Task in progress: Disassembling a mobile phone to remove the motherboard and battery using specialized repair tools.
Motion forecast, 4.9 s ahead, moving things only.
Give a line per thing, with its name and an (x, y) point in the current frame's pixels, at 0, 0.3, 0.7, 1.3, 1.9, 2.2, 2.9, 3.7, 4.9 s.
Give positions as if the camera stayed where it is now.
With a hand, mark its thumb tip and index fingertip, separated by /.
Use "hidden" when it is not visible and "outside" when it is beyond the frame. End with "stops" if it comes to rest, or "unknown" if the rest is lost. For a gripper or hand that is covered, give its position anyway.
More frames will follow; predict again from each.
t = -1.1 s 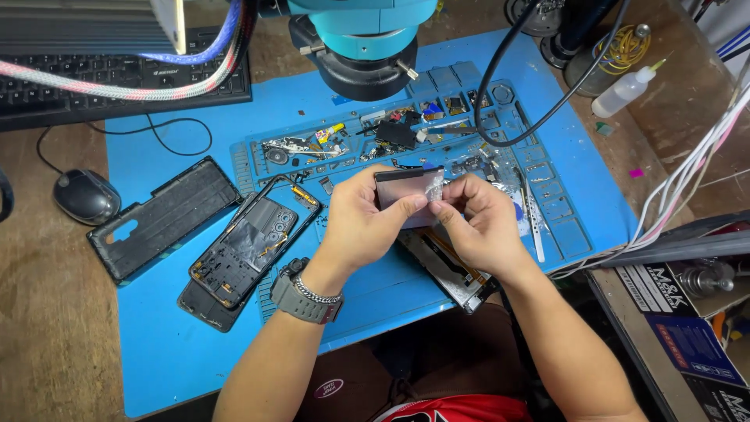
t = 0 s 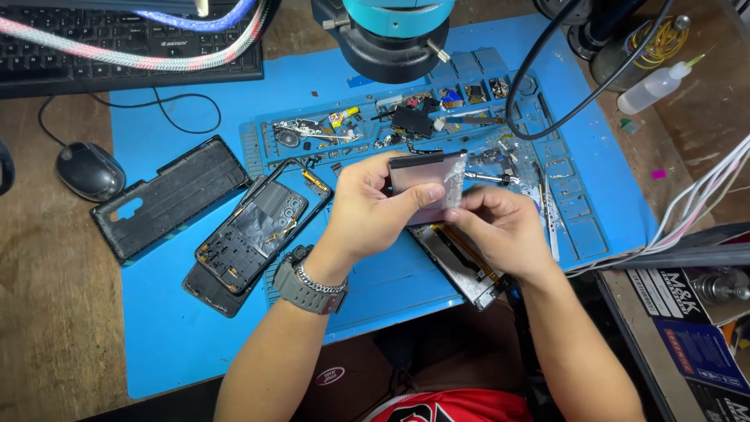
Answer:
flat silver phone battery: (427, 188) (449, 202) (459, 200) (547, 176) (613, 220) (552, 232) (462, 261) stops
left hand: (436, 186)/(432, 174) (460, 203)/(454, 200) (460, 199)/(456, 201) (462, 229)/(449, 184) (449, 279)/(453, 233) (456, 295)/(429, 238) (407, 307)/(408, 239) (412, 273)/(414, 262) (407, 262)/(407, 257)
right hand: (445, 214)/(453, 218) (466, 233)/(484, 183) (475, 202)/(485, 195) (553, 203)/(557, 192) (634, 240)/(591, 187) (541, 260)/(560, 235) (477, 305)/(468, 266) (460, 285)/(456, 256) (467, 292)/(461, 255)

